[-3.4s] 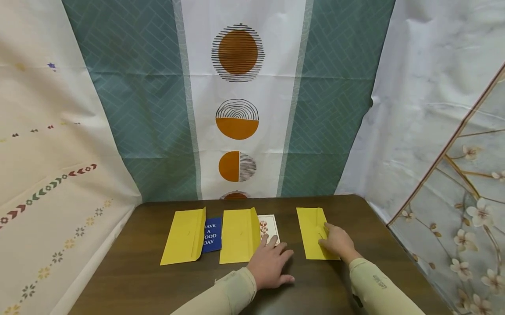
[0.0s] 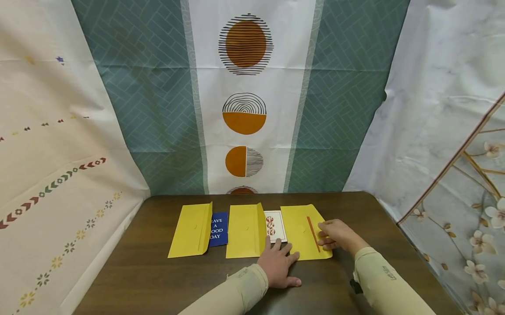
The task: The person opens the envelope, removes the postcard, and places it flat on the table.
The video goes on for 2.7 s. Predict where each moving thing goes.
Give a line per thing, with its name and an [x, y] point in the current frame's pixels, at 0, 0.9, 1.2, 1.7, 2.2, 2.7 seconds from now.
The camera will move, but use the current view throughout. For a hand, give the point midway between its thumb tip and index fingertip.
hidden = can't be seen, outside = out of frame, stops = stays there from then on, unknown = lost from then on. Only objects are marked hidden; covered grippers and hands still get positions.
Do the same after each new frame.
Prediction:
orange postcard: [312, 233] [313, 230] [316, 230] [319, 228] [329, 226] [341, 227]
right hand: [319, 227] [313, 230] [320, 228] [321, 232] [334, 231] [347, 231]

